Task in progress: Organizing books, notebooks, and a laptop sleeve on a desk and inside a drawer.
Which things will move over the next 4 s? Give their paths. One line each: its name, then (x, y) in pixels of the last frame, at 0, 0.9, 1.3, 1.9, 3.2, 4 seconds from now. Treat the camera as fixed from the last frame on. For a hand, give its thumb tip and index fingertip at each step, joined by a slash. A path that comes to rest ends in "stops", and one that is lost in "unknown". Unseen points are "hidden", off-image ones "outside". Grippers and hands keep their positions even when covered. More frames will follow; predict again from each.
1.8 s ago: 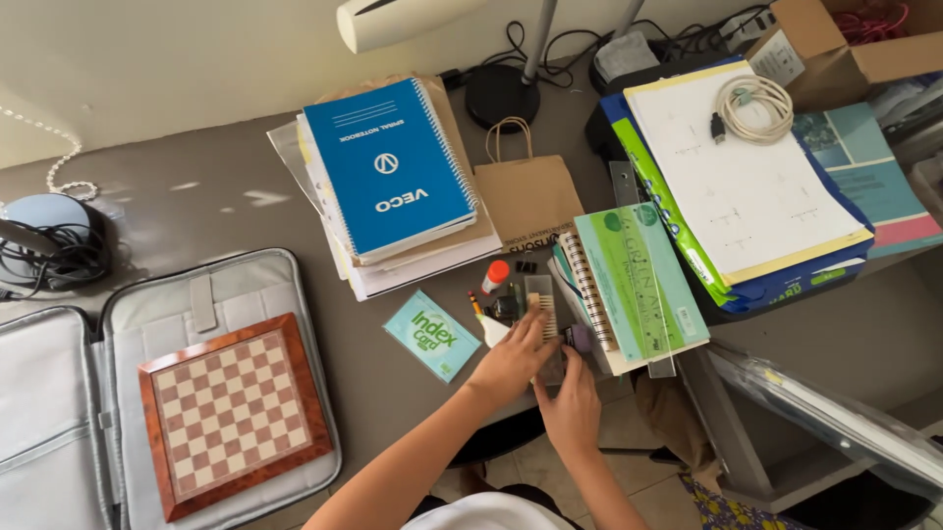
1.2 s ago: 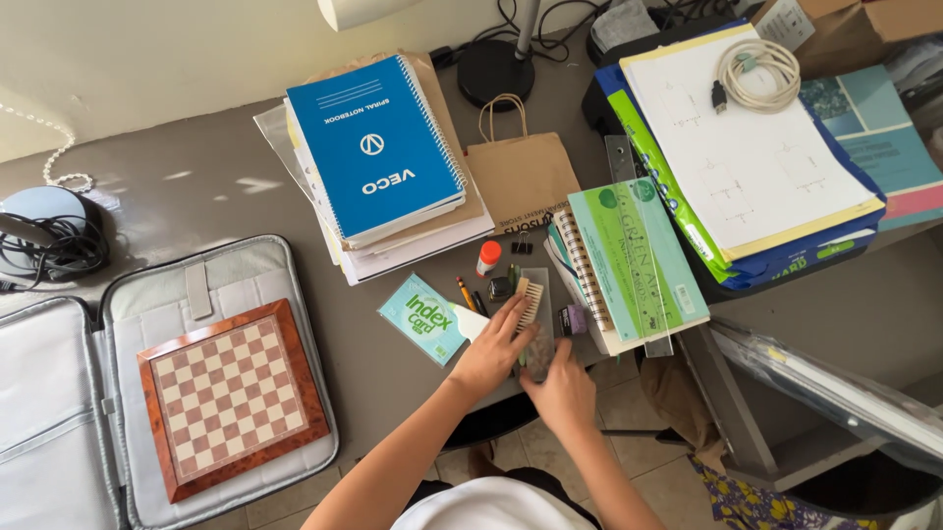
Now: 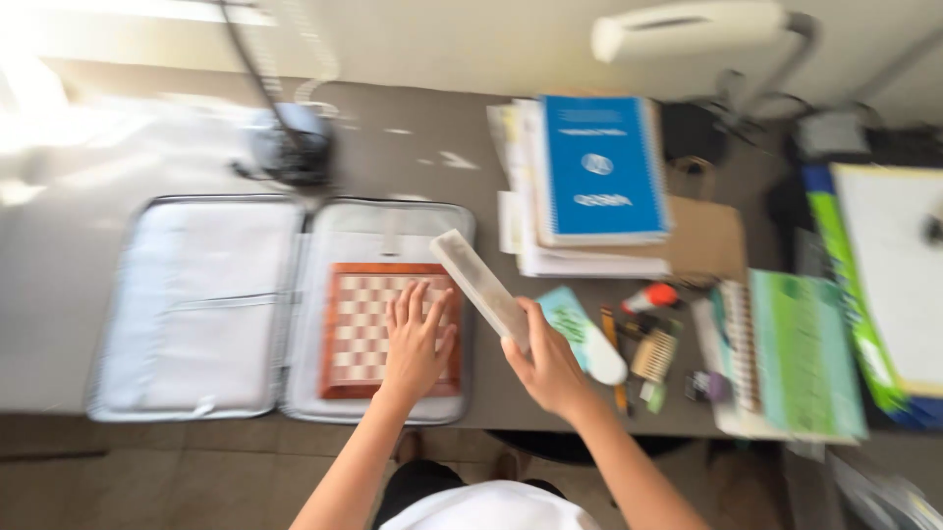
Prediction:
black laptop sleeve with gray lining: (287, 312) (306, 323) (274, 334) (381, 325) (384, 317) (371, 309)
wooden chessboard: (389, 331) (417, 335) (417, 335) hidden hidden hidden
slim translucent plastic box: (483, 290) (417, 255) (417, 255) hidden hidden hidden
left hand: (452, 330)/(455, 296) (164, 345)/(114, 332) (73, 324)/(36, 311) (338, 332)/(333, 300) (312, 255)/(281, 231) (309, 234)/(304, 214)
right hand: (504, 339)/(520, 301) (456, 294)/(478, 272) (455, 294)/(481, 271) (489, 300)/(476, 303) (304, 255)/(304, 240) (359, 189)/(365, 197)

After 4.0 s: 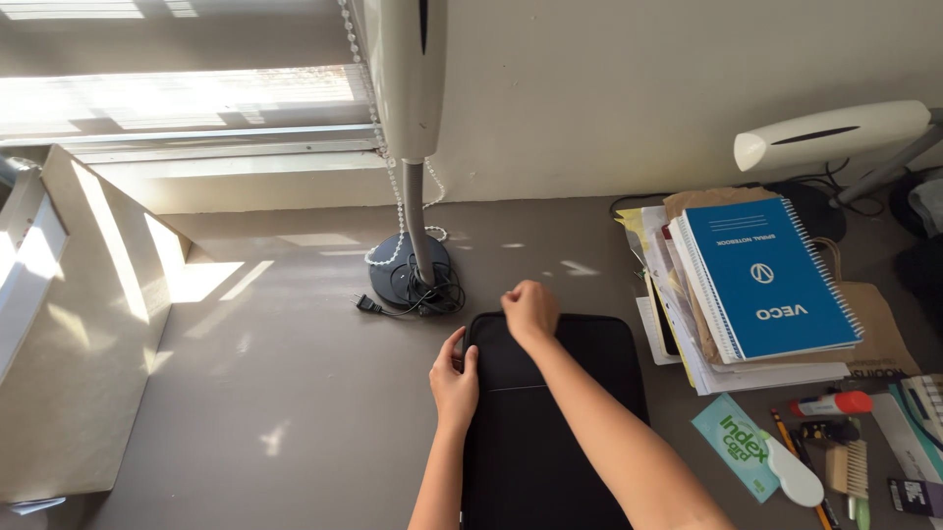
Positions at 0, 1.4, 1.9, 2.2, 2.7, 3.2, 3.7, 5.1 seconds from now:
black laptop sleeve with gray lining: (554, 424) (573, 402) (619, 393) (602, 389) (607, 392) (606, 402) (599, 397) outside
left hand: (475, 349)/(463, 329) (567, 281)/(556, 287) (667, 374)/(663, 365) (684, 406)/(665, 396) (676, 365)/(659, 367) (666, 361)/(649, 362) (471, 336)/(441, 307) outside
right hand: (506, 294)/(511, 301) (661, 441)/(652, 421) (723, 433)/(713, 415) (706, 432)/(710, 434) outside outside (615, 473)/(640, 454) outside

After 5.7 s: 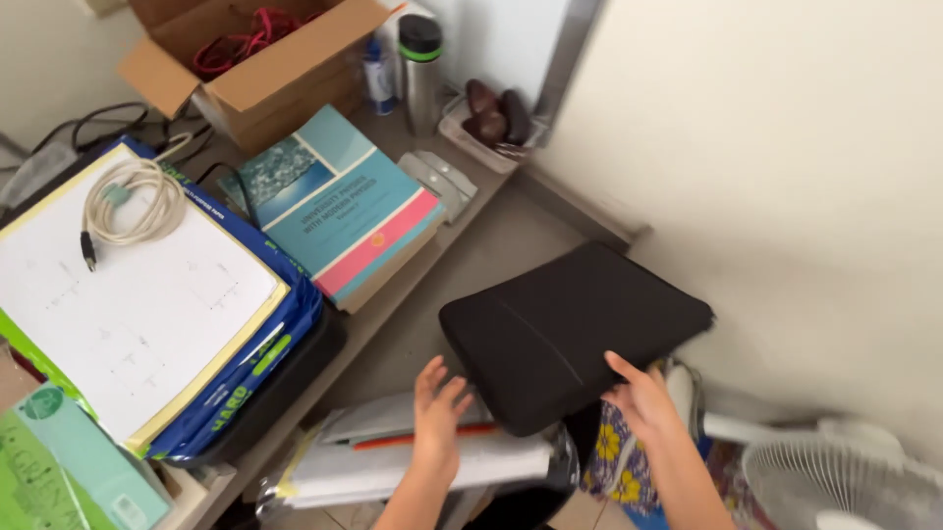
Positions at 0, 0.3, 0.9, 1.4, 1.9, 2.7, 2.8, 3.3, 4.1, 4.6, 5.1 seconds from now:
black laptop sleeve with gray lining: (572, 333) (527, 241) (490, 216) (458, 225) stops
plastic-wrapped bundle of papers: (413, 453) (413, 453) (413, 453) (413, 453) (413, 453) (444, 429) (451, 421) (458, 409) (420, 349) (410, 345) (411, 346)
left hand: (460, 386)/(436, 363) (421, 368)/(410, 361) (433, 369)/(422, 362) (421, 393)/(409, 379) (358, 469)/(305, 507) (450, 470)/(438, 458) (455, 474)/(444, 458) (464, 446)/(456, 430) (449, 346)/(425, 342) (405, 487)/(339, 456) (283, 416)/(145, 359)
right hand: (612, 358)/(610, 344) (547, 292)/(551, 287) (486, 248)/(487, 247) (494, 242)/(489, 240) (485, 362)/(471, 348) (491, 337)/(492, 343) (502, 331)/(492, 333) (505, 318)/(493, 317) (483, 343)/(451, 319) (467, 345)/(443, 316) (458, 349)/(444, 317)

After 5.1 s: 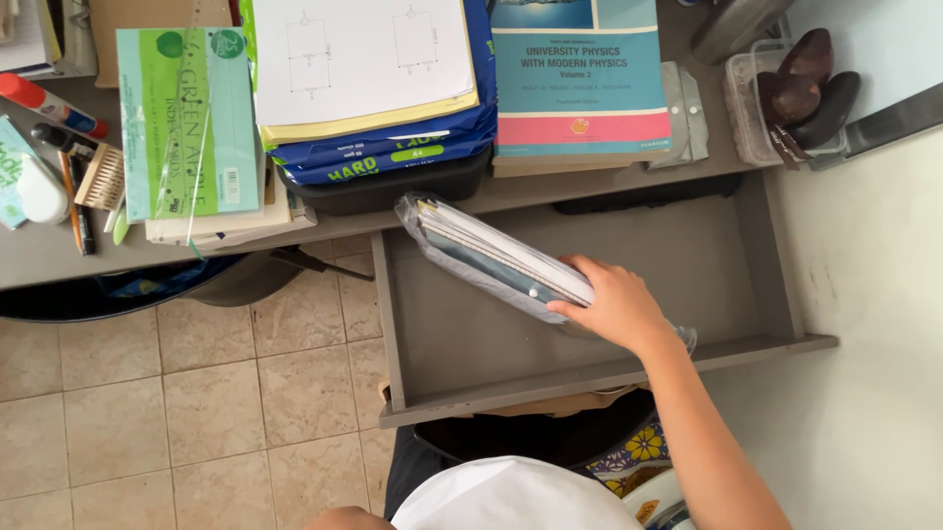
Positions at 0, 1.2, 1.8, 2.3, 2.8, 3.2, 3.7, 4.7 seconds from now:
black laptop sleeve with gray lining: (647, 196) (647, 196) (647, 196) (647, 196) (647, 196) (647, 196) (647, 196) (689, 187)
plastic-wrapped bundle of papers: (513, 271) (673, 332) (637, 291) (633, 228) (628, 217) (633, 206) (635, 207) (633, 199)
right hand: (548, 308)/(559, 268) (705, 378)/(716, 355) (683, 309)/(669, 303) (648, 234)/(637, 229) (640, 208)/(632, 216) (635, 196)/(631, 196) (626, 258)/(619, 251) (631, 222)/(622, 224)

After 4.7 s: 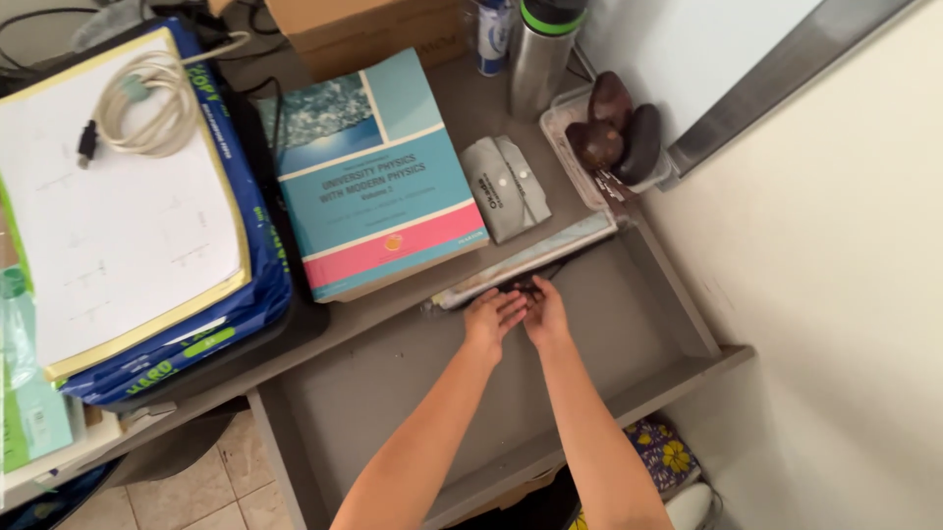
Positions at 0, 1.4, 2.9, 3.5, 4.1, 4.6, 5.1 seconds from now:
black laptop sleeve with gray lining: (533, 280) (633, 432) (513, 298) (524, 276) (519, 269) (512, 276) (530, 291)
plastic-wrapped bundle of papers: (523, 262) (530, 278) (538, 316) stops
left hand: (500, 299)/(498, 288) (512, 305)/(527, 318) (449, 367)/(449, 366) (451, 314)/(427, 298) (438, 299)/(436, 294) (433, 305)/(417, 297) (427, 357)/(430, 340)
right hand: (536, 277)/(529, 280) (688, 444)/(707, 474) (540, 310)/(547, 321) (548, 276)/(553, 282) (540, 267)/(543, 276) (540, 258)/(538, 262) (549, 268)/(545, 266)

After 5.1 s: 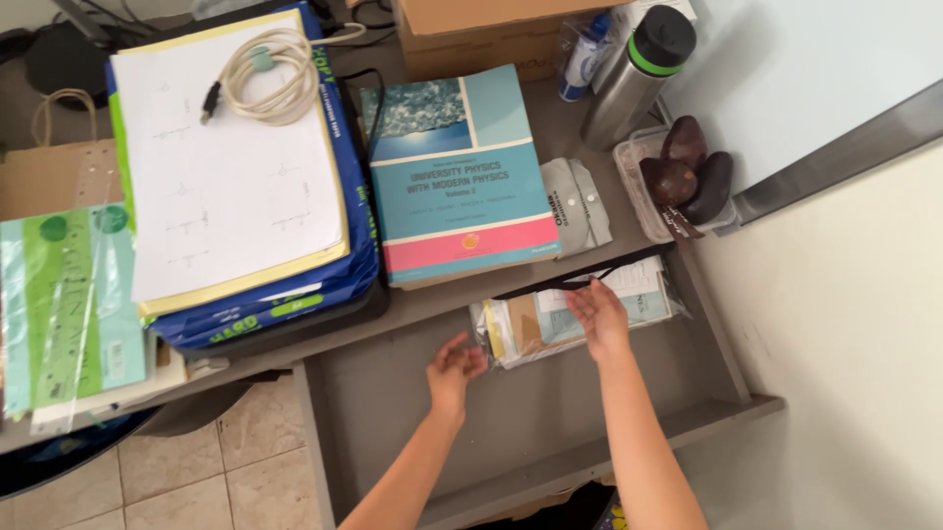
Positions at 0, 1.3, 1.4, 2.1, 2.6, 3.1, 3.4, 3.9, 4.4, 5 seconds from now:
left hand: (462, 351)/(466, 335) (147, 421)/(164, 407) (87, 427)/(103, 417) (88, 459)/(79, 420) (23, 484)/outside outside outside outside outside outside
right hand: (594, 283)/(588, 281) (240, 420)/(237, 437) (227, 410)/(215, 419) (156, 471)/(150, 435) (186, 462)/(178, 449) outside outside outside outside outside

